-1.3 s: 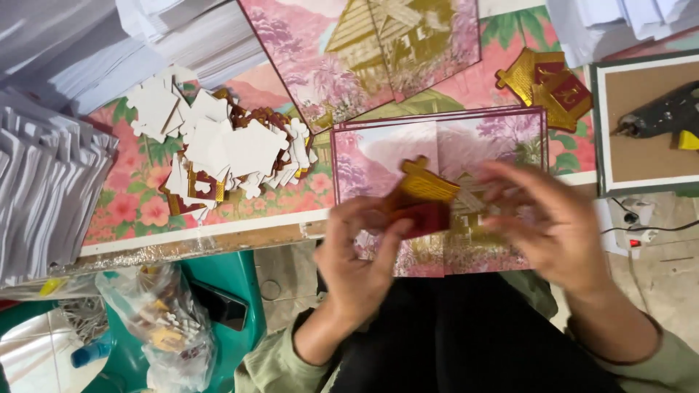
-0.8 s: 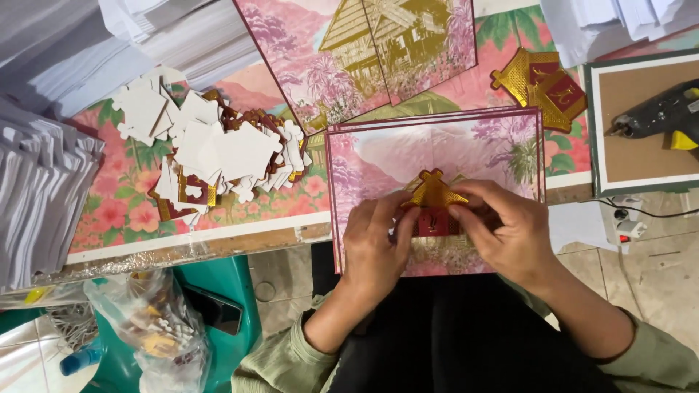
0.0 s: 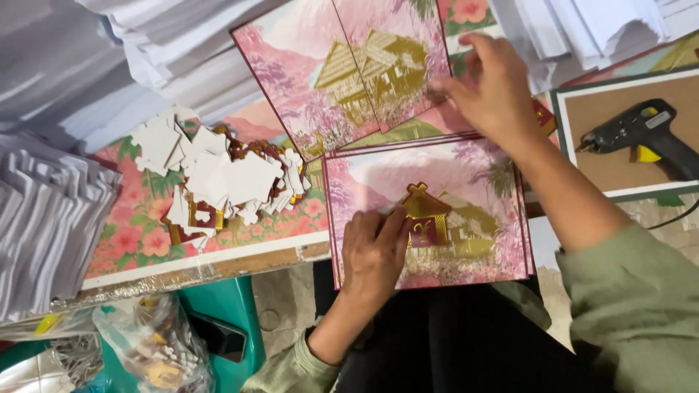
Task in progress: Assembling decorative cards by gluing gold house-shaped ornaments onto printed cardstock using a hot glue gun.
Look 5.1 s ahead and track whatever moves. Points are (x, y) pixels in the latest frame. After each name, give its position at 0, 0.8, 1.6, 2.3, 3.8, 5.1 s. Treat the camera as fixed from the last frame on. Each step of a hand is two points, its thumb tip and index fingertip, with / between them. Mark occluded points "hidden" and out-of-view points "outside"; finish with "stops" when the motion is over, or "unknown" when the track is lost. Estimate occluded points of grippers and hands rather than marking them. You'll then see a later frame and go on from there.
pink printed card with house picture: (347, 63) (443, 162) (420, 216) stops
black hot glue gun: (639, 131) (639, 131) (561, 164) (449, 187) (644, 129) (644, 129)
gold and red house ornament: (247, 178) (247, 178) (247, 178) (247, 178) (325, 197) (419, 222)
left hand: (408, 219)/(402, 208) (372, 230)/(374, 227) (408, 291)/(407, 267) (398, 290)/(423, 270) (309, 213)/(326, 208) (400, 224)/(386, 205)
right hand: (433, 88)/(451, 57) (550, 179)/(557, 154) (555, 192)/(586, 154) (470, 186)/(469, 170) (579, 168)/(580, 150) (440, 220)/(448, 197)

